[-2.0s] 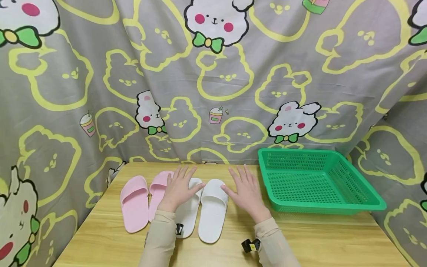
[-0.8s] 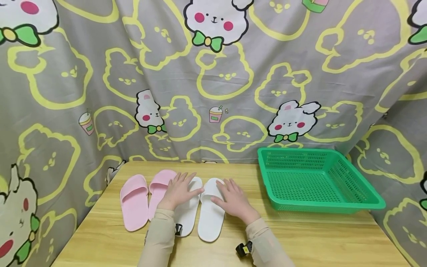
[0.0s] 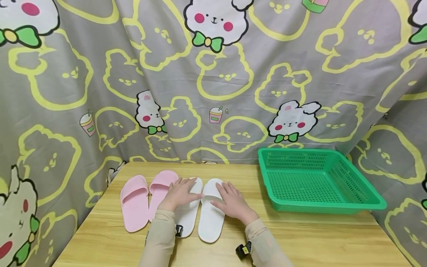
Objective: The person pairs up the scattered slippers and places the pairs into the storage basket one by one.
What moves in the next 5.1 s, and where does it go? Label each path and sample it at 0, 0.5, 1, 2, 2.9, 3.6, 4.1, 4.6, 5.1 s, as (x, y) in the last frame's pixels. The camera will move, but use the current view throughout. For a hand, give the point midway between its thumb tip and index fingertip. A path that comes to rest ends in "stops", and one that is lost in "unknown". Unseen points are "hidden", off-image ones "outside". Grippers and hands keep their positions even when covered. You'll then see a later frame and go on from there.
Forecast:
white slipper: (189, 208) (189, 208) (189, 209) (190, 209) (189, 204) (189, 200) (189, 198) stops
white slipper: (212, 210) (213, 210) (215, 210) (217, 209) (219, 204) (219, 202) (220, 201) stops
left hand: (200, 187) (199, 190) (198, 192) (198, 190) (192, 185) (189, 182) (189, 181) stops

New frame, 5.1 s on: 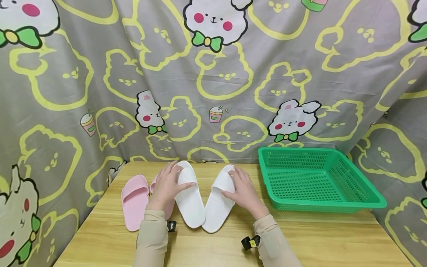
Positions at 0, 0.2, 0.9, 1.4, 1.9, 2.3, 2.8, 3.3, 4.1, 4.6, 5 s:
white slipper: (189, 194) (188, 193) (186, 189) (186, 187) (185, 184) (185, 180) (185, 175) (187, 173) (188, 172) (193, 172) (195, 173)
white slipper: (220, 198) (221, 197) (222, 190) (224, 184) (225, 180) (227, 177) stops
left hand: (188, 178) (187, 178) (183, 175) (182, 175) (179, 173) (175, 169) (174, 166) (175, 165) (177, 164) (181, 165) (182, 167)
right hand: (226, 184) (226, 184) (229, 179) (232, 176) (235, 174) (236, 172) (238, 170) (239, 169) (237, 171) stops

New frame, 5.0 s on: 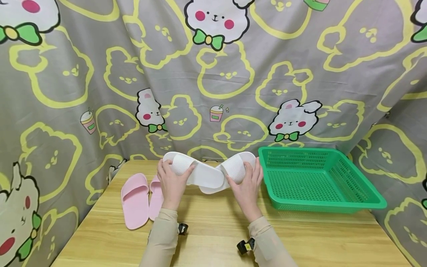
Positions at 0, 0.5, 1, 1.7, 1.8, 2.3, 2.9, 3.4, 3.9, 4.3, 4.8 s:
white slipper: (195, 172) (198, 173) (201, 175) (205, 175) (206, 175) (207, 175) (210, 173) (210, 174) (211, 173) stops
left hand: (183, 165) (186, 167) (188, 168) (191, 170) (191, 170) (193, 166) (198, 172) (196, 174) (197, 174) (198, 175) (201, 177)

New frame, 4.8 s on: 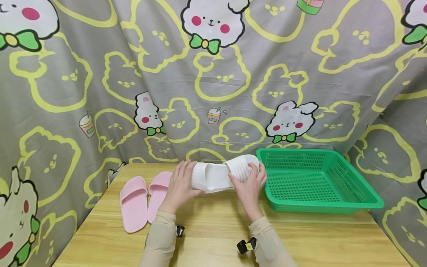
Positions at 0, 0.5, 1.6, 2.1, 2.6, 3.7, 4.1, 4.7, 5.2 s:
left hand: (199, 178) (202, 179) (206, 179) (207, 180) (207, 179) stops

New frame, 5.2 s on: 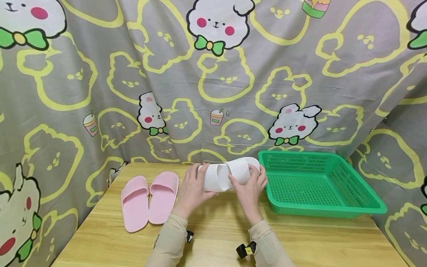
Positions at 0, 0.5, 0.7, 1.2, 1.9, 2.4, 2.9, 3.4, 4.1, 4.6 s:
white slipper: (222, 177) (222, 177) (220, 176) (216, 175) (211, 174) (211, 177) (213, 179) stops
white slipper: (234, 174) (234, 174) (232, 174) (229, 172) (225, 172) (225, 175) (227, 178) stops
left hand: (212, 180) (212, 181) (211, 180) (207, 179) (203, 178) (203, 180) (205, 182) stops
right hand: (240, 172) (239, 172) (239, 171) (237, 169) (233, 174) (234, 176) (234, 179) stops

